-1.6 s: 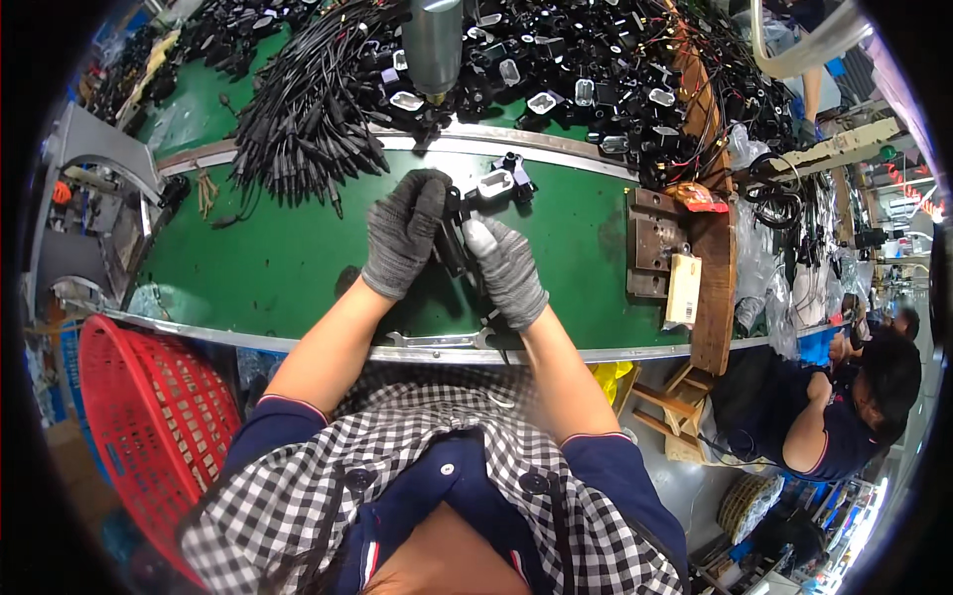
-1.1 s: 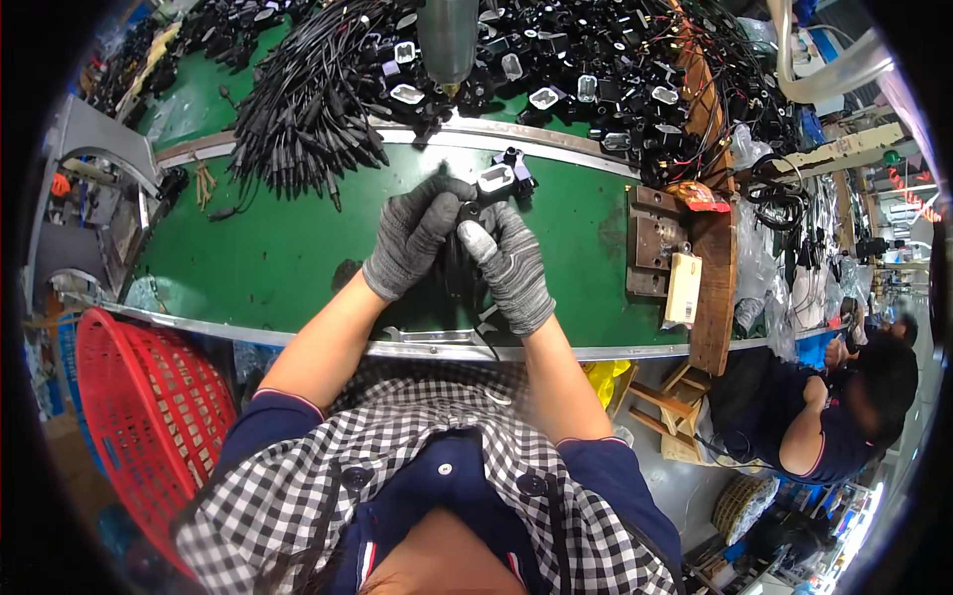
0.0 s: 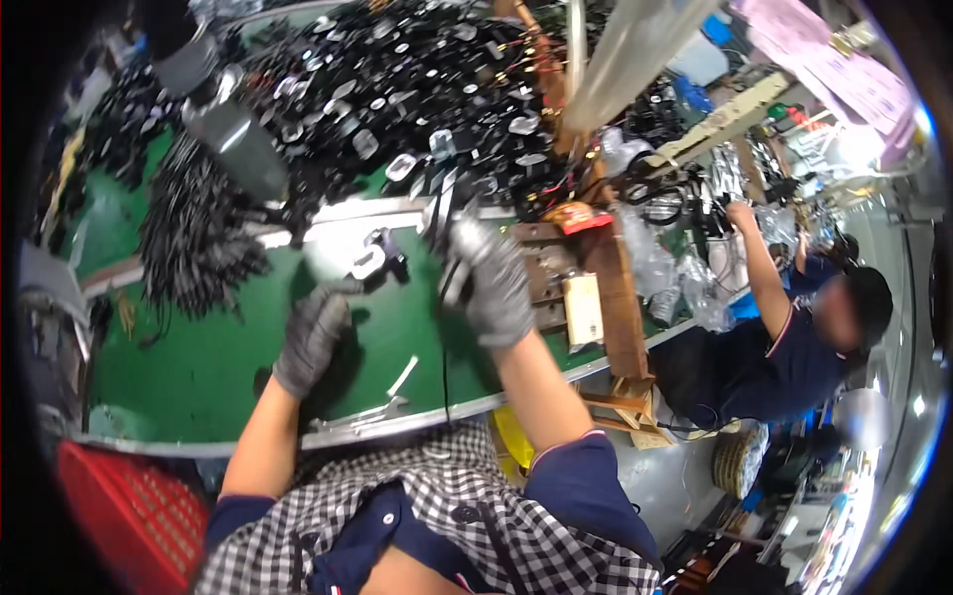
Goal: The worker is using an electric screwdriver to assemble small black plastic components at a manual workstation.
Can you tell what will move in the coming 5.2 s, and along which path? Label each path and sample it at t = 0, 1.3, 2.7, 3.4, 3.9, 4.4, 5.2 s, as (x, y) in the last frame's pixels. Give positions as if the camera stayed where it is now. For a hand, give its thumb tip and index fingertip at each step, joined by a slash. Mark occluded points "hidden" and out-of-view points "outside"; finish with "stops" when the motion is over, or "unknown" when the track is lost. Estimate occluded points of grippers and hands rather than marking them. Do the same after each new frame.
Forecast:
black plastic lamp assembly with cable: (375, 260) (336, 255) (334, 295) (300, 275) (311, 255) (317, 290) (327, 304)
left hand: (342, 302)/(355, 299) (329, 274)/(321, 259) (330, 304)/(319, 272) (278, 273)/(297, 250) (282, 260)/(292, 239) (303, 284)/(299, 266) (313, 279)/(311, 276)
right hand: (464, 229)/(457, 244) (355, 287)/(359, 256) (514, 211)/(495, 205) (332, 285)/(331, 277) (339, 283)/(346, 279) (330, 295)/(339, 307) (324, 303)/(342, 304)

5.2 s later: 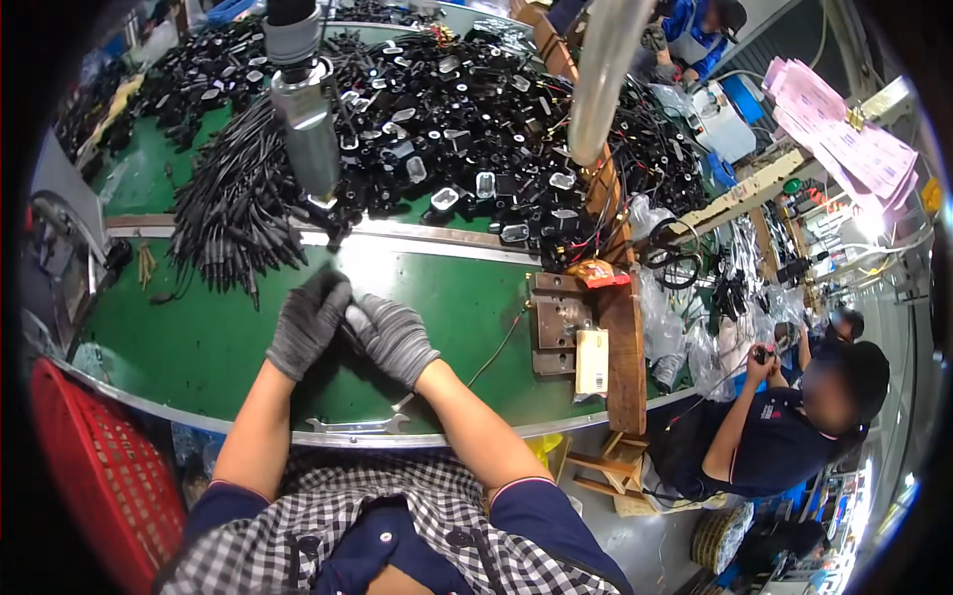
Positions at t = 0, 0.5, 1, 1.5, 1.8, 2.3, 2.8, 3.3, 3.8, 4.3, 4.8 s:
black plastic lamp assembly with cable: (348, 312) (349, 307) (359, 319) (364, 301) (373, 293) (368, 299) (364, 303) (371, 307) (356, 321) (376, 326) (412, 306)
left hand: (342, 284)/(340, 282) (337, 277)/(342, 277) (348, 284)/(350, 279) (352, 261)/(353, 256) (358, 260)/(356, 252) (349, 260)/(354, 257) (346, 260)/(342, 256) (359, 265)/(356, 262) (371, 271)/(379, 289) (386, 292)/(401, 304) (390, 284)/(411, 310)
right hand: (347, 310)/(362, 316) (356, 312)/(368, 323) (359, 308)/(360, 319) (376, 276)/(363, 303) (369, 293)/(391, 292) (369, 298)/(382, 309) (360, 302)/(374, 315) (372, 292)/(371, 306) (395, 322)/(380, 298) (398, 322)/(384, 301) (434, 302)/(430, 292)

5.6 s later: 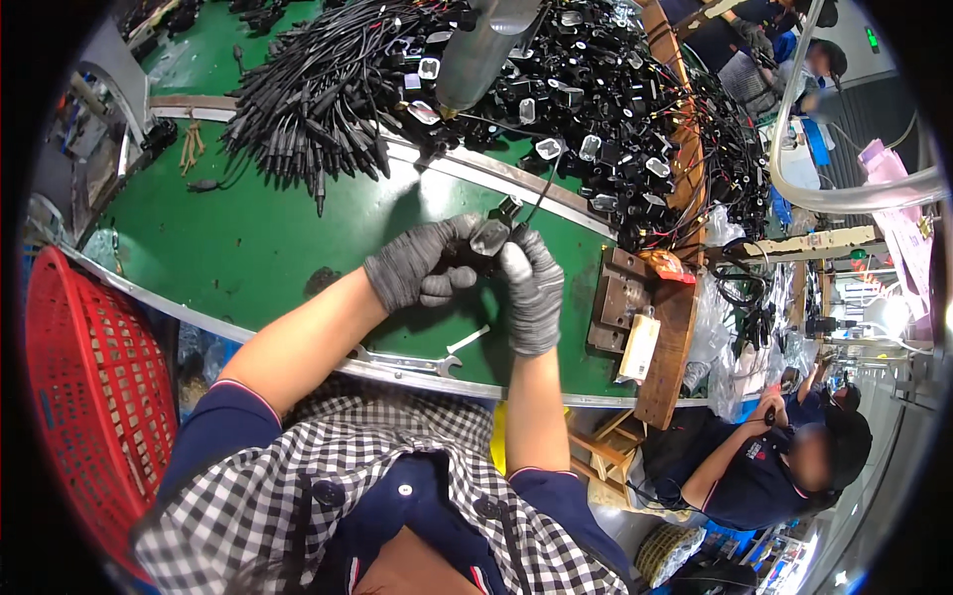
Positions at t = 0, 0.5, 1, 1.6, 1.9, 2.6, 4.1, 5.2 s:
black plastic lamp assembly with cable: (490, 238) (485, 240) (474, 240) (470, 236) (469, 234) (456, 242) (482, 239) (482, 253)
left hand: (477, 218)/(486, 247) (476, 221)/(483, 249) (467, 218)/(476, 250) (460, 215)/(468, 244) (467, 221)/(471, 251) (453, 247)/(460, 254) (486, 250)/(490, 224) (486, 270)/(493, 232)
right hand: (506, 244)/(501, 241) (511, 239)/(505, 234) (513, 240)/(506, 237) (493, 245)/(490, 236) (501, 237)/(500, 234) (490, 257)/(486, 247) (509, 255)/(493, 261) (490, 264)/(487, 268)

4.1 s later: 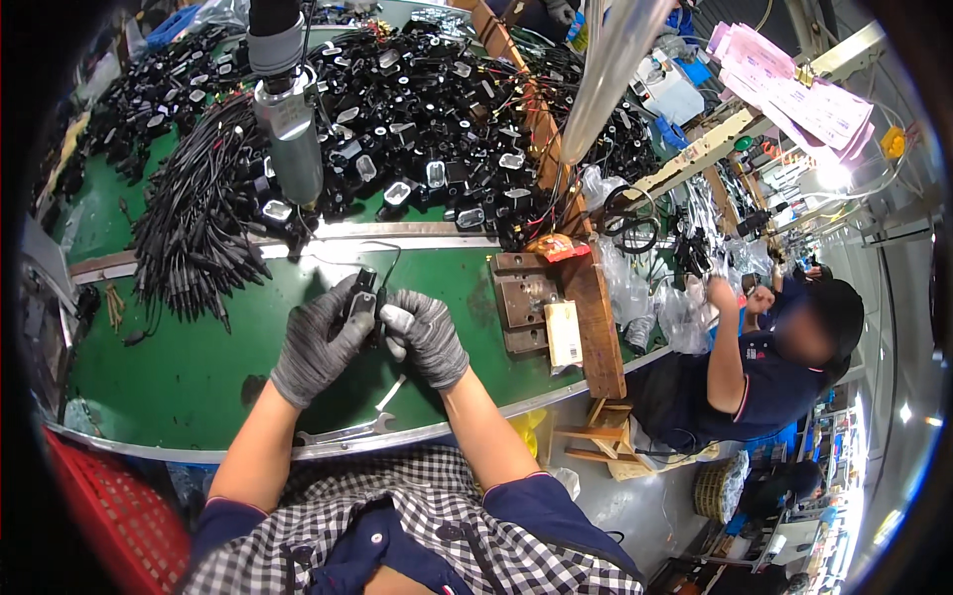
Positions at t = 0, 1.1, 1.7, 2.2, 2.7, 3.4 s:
black plastic lamp assembly with cable: (362, 305) (372, 316) (377, 316) (371, 321) stops
left hand: (366, 313)/(366, 288) (377, 330)/(375, 293) (379, 333)/(375, 296) (361, 325)/(385, 303) (367, 327)/(384, 302) (368, 330)/(386, 308)

